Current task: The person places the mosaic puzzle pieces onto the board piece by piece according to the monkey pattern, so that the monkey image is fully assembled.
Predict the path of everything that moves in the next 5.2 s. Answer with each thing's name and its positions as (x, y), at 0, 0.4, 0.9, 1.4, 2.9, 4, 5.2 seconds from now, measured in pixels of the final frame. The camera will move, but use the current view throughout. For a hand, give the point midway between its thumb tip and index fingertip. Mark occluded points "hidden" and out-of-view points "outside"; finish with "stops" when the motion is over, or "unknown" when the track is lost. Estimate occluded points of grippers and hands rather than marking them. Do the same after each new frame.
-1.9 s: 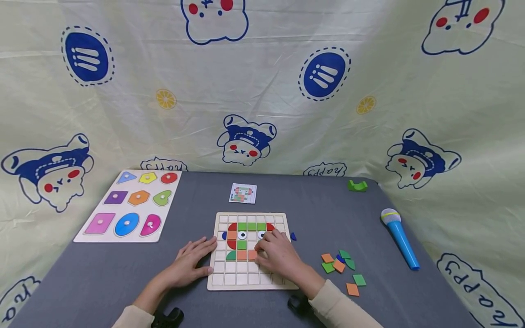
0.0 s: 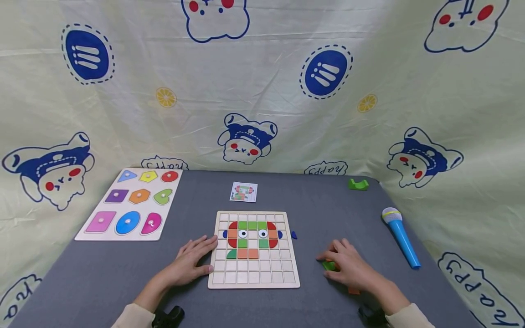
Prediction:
lime green square tile: (329, 265) (328, 265) (326, 265) (293, 263) (231, 264) stops
right hand: (328, 264) (333, 263) (331, 263) (300, 261) (239, 262) (293, 252) (343, 259)

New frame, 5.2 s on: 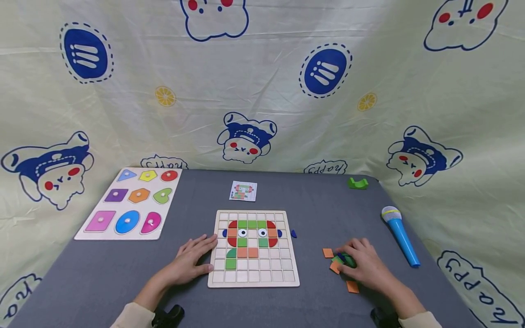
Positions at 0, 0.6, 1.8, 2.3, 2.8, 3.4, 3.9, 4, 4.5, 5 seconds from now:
green square tile: (337, 261) (337, 262) (271, 261) (245, 263) stops
right hand: (343, 258) (345, 259) (281, 260) (256, 261) (253, 261) (254, 260) (289, 249) (298, 248) (327, 249) (335, 251)

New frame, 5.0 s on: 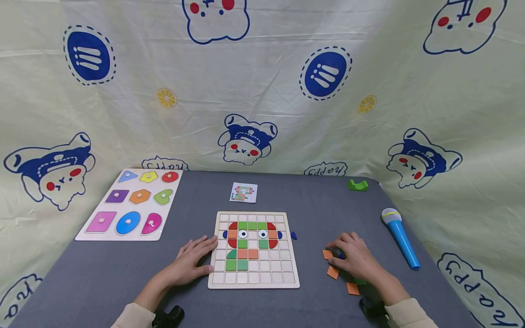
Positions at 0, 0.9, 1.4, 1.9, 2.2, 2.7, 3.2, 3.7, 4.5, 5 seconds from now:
orange square tile: (327, 254) (324, 253) (298, 253) (265, 261) (256, 263) stops
right hand: (335, 253) (334, 253) (309, 254) (277, 260) (268, 261) (265, 262) (266, 262) (283, 261) (345, 257) (359, 251)

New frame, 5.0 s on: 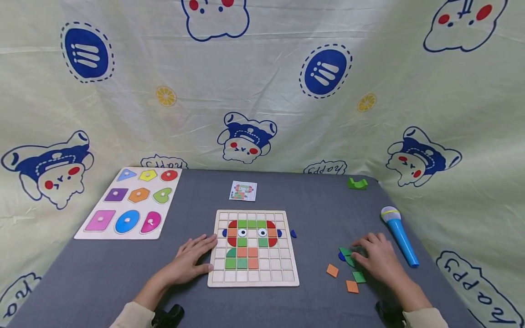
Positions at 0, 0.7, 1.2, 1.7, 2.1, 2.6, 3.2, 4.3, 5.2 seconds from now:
green quarter-circle tile: (345, 251) (344, 251) (342, 250) (311, 252) (281, 261) (266, 261) stops
right hand: (358, 249) (352, 250) (349, 249) (318, 251) (290, 259) (275, 259) (273, 262) (328, 265) (343, 272)

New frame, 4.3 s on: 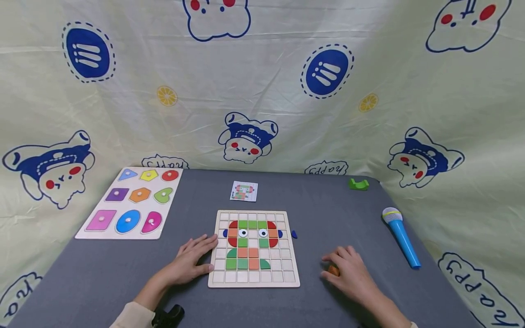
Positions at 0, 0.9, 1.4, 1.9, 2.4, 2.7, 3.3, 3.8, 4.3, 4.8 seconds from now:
orange square tile: (333, 271) (334, 271) (327, 269) (287, 268) (248, 274) (236, 275) (230, 276) stops
right hand: (329, 266) (344, 273) (336, 271) (299, 268) (261, 271) (249, 271) (243, 272) (245, 272) (279, 265) (330, 266)

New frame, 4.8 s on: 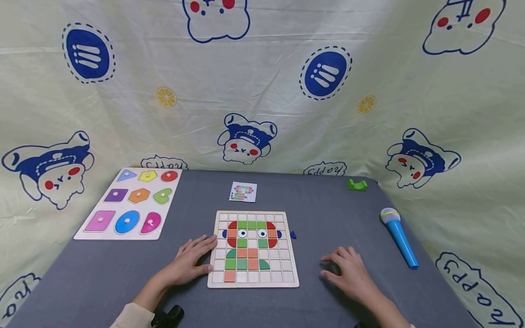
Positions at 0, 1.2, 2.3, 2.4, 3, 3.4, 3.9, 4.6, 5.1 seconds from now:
green square tile: hidden (358, 278) (289, 271) (286, 271) (249, 275) (242, 276) stops
right hand: (329, 266) (365, 277) (299, 270) (296, 270) (261, 272) (254, 272) (254, 273) (290, 269) (329, 276)

